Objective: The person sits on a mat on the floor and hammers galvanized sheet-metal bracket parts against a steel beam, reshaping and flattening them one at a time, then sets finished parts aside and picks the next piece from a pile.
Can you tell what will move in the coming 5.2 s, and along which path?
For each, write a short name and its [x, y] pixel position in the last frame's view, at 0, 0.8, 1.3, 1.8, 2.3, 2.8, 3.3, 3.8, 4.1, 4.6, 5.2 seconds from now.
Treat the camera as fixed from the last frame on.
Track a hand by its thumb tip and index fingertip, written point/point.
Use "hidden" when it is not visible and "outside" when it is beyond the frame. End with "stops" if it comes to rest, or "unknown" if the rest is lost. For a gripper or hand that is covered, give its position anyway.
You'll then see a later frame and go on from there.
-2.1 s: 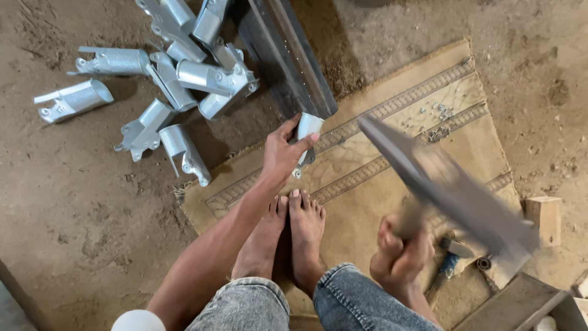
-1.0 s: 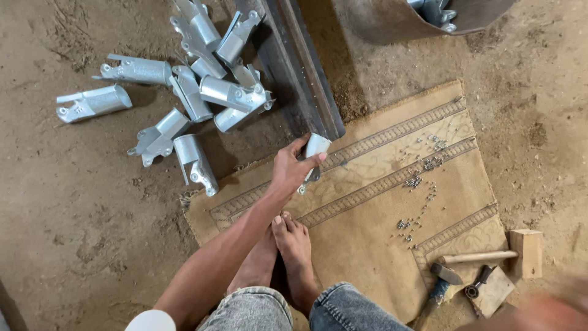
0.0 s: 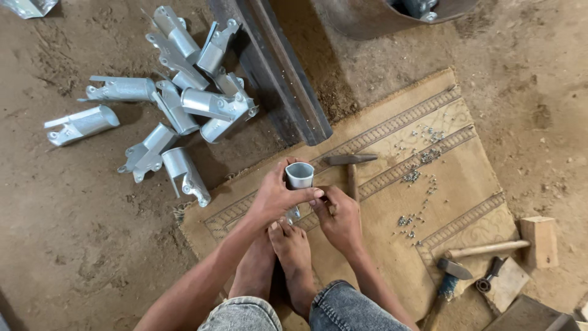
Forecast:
wooden-handled cross-peen hammer: [353, 177] [353, 177] [353, 177] [353, 177] [356, 178] [375, 191] [359, 172] [451, 238] [342, 196] [349, 190] [349, 190]
galvanized sheet-metal bracket: [299, 184] [306, 219] [291, 162] [286, 152] [287, 151] [291, 151] [290, 150] [291, 151] [285, 164] [275, 180] [280, 187]
left hand: [319, 194]/[305, 168] [295, 208]/[304, 212] [294, 182]/[296, 152] [293, 166]/[292, 143] [296, 164]/[296, 143] [296, 163]/[296, 144] [289, 163]/[296, 143] [293, 165]/[295, 145] [292, 192]/[308, 162] [259, 157]/[278, 157] [259, 152]/[278, 160]
right hand: [312, 202]/[315, 194] [313, 230]/[314, 234] [402, 150]/[406, 146] [334, 156]/[335, 155] [359, 209]/[372, 201] [367, 223]/[371, 221] [371, 227]/[371, 221] [374, 216]/[374, 216] [340, 230]/[354, 218] [291, 212]/[304, 189] [297, 214]/[309, 193]

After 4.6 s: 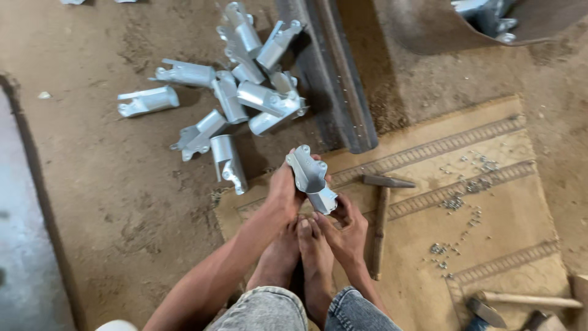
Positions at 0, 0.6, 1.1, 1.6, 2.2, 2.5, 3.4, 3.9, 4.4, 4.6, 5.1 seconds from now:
wooden-handled cross-peen hammer: [383, 207] [383, 207] [383, 207] [383, 207] [383, 207] [383, 207] [383, 207] [383, 207] [384, 199] [386, 206] [414, 214]
galvanized sheet-metal bracket: [311, 179] [316, 186] [433, 120] [423, 117] stops
galvanized sheet-metal bracket: [228, 163] [228, 163] [228, 163] [273, 152] [336, 182] [296, 94] [329, 187] [335, 209] [337, 184] [341, 174] [343, 164]
left hand: [296, 155]/[314, 159] [297, 150]/[314, 161] [211, 161]/[233, 146] [270, 159]/[287, 148] [314, 203]/[323, 158] [289, 142]/[270, 84] [334, 189]/[329, 163] [336, 207]/[333, 189] [339, 181]/[336, 159] [342, 168]/[339, 149] [344, 164]/[336, 143]
right hand: [318, 215]/[335, 195] [324, 218]/[339, 199] [428, 147]/[449, 143] [437, 221]/[441, 217] [461, 224]/[458, 225] [401, 204]/[402, 197] [363, 157]/[360, 150] [366, 170]/[347, 189] [374, 205]/[382, 203] [381, 239]/[394, 239] [402, 263]/[398, 257]

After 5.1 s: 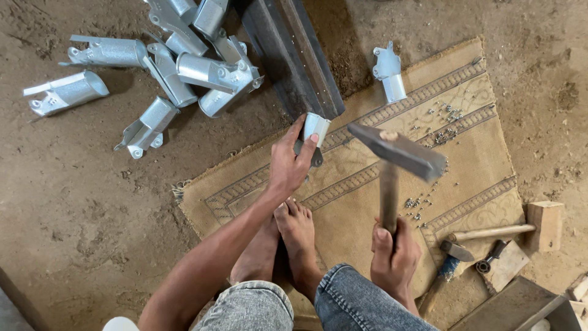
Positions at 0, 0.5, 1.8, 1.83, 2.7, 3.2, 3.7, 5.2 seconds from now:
wooden-handled cross-peen hammer: [390, 179] [429, 217] hidden hidden [353, 164] [353, 164] [353, 164] [360, 166]
galvanized sheet-metal bracket: [313, 137] [313, 136] [314, 136] [314, 136] [314, 171] [300, 218] [298, 227] [292, 131]
left hand: [314, 136]/[303, 114] [315, 136]/[302, 113] [315, 134]/[303, 113] [315, 134]/[303, 113] [327, 189]/[317, 149] [314, 193]/[305, 185] [301, 213]/[317, 197] [304, 153]/[303, 124]
right hand: [382, 227]/[378, 221] [382, 229]/[378, 229] [301, 213]/[302, 198] [277, 211]/[277, 194] [320, 195]/[323, 187] [312, 222]/[316, 224] [336, 207]/[332, 213] [369, 203]/[373, 203]

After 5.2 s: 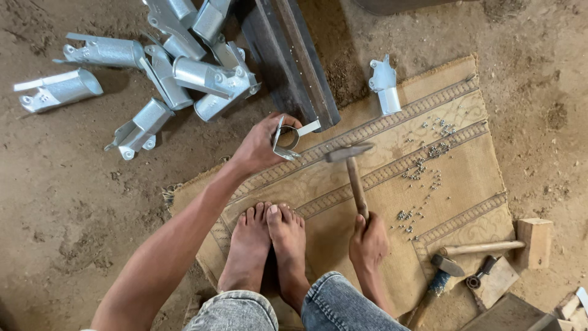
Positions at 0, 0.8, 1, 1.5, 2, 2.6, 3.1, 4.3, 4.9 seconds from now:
wooden-handled cross-peen hammer: [354, 176] [368, 166] [402, 172] [455, 193] [530, 223] [366, 199] stops
galvanized sheet-metal bracket: [385, 86] [385, 86] [385, 86] [385, 86] [385, 86] [385, 86] [385, 86] [384, 87] [343, 175]
galvanized sheet-metal bracket: [287, 138] [289, 136] [290, 136] [289, 134] [287, 135] [301, 176] [278, 170] [252, 158] [269, 150]
left hand: [298, 160]/[298, 131] [298, 159]/[299, 128] [298, 162]/[299, 130] [294, 160]/[298, 128] [291, 160]/[297, 130] [306, 212]/[326, 163] [253, 129]/[279, 141] [259, 171]/[246, 131] [247, 141]/[277, 147]
right hand: [361, 214]/[366, 213] [371, 223]/[371, 220] [393, 236]/[388, 230] [406, 246]/[400, 236] [433, 244]/[443, 238] [334, 233]/[352, 211] [283, 208]/[305, 182] [382, 100]/[408, 85] [355, 190]/[362, 174]

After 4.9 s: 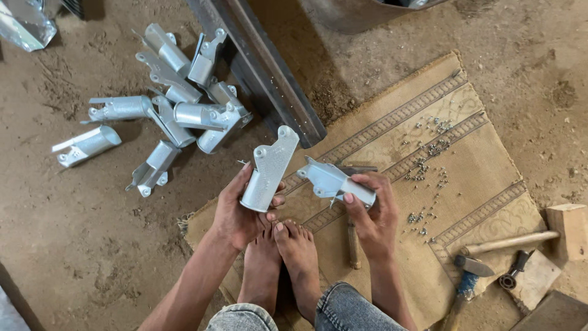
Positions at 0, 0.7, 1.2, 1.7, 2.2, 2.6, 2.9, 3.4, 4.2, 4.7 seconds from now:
galvanized sheet-metal bracket: [336, 183] [342, 181] [362, 179] [350, 177] [369, 139] [398, 64] [405, 64] stops
galvanized sheet-metal bracket: [269, 170] [284, 177] [292, 182] [295, 178] [346, 146] [380, 78] stops
galvanized sheet-metal bracket: [201, 116] [201, 116] [201, 116] [201, 116] [201, 116] [201, 116] [209, 117] [124, 130] [286, 179] [290, 179]
galvanized sheet-metal bracket: [217, 134] [217, 134] [217, 134] [217, 134] [217, 134] [217, 134] [217, 134] [225, 170] [235, 165] [235, 165]
left hand: [243, 164]/[273, 166] [276, 193]/[277, 164] [271, 179]/[287, 178] [281, 181]/[287, 179] [300, 183]/[296, 165] [189, 157]/[178, 122] [195, 128]/[198, 99] [132, 157]/[159, 132] [296, 178]/[282, 150] [299, 174]/[289, 155]
right hand: [350, 196]/[356, 180] [345, 199]/[358, 186] [372, 189]/[350, 185] [373, 190]/[350, 185] [362, 155]/[364, 133] [381, 89]/[412, 68] [409, 146]/[426, 139] [426, 177]/[428, 179] [310, 150]/[310, 143] [314, 150]/[314, 140]

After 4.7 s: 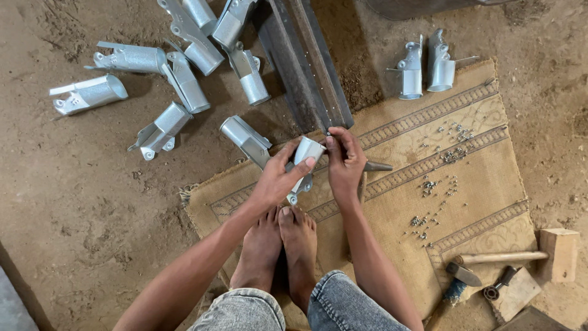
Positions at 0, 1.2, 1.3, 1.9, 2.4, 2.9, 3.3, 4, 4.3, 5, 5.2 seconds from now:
wooden-handled cross-peen hammer: [363, 187] [367, 190] [370, 190] [374, 165] [391, 186] [458, 168] [379, 180] [357, 187] stops
galvanized sheet-metal bracket: [304, 165] [318, 154] [320, 152] [321, 149] [320, 150] [320, 152] [321, 152] [320, 189] [311, 222] [313, 203] [287, 159]
left hand: [313, 162]/[303, 139] [326, 149]/[314, 124] [327, 148]/[314, 124] [327, 145]/[314, 123] [325, 147]/[313, 123] [322, 148]/[314, 122] [324, 148]/[316, 122] [333, 208]/[326, 162] [324, 200]/[311, 174] [309, 209]/[322, 180] [300, 172]/[303, 138]
right hand: [331, 139]/[333, 129] [367, 228]/[377, 226] [376, 229]/[379, 229] [388, 236]/[389, 231] [393, 245]/[395, 241] [385, 229]/[388, 221] [376, 222]/[379, 215] [328, 210]/[330, 205] [325, 226]/[326, 219] [396, 176]/[388, 173] [439, 148]/[442, 146]

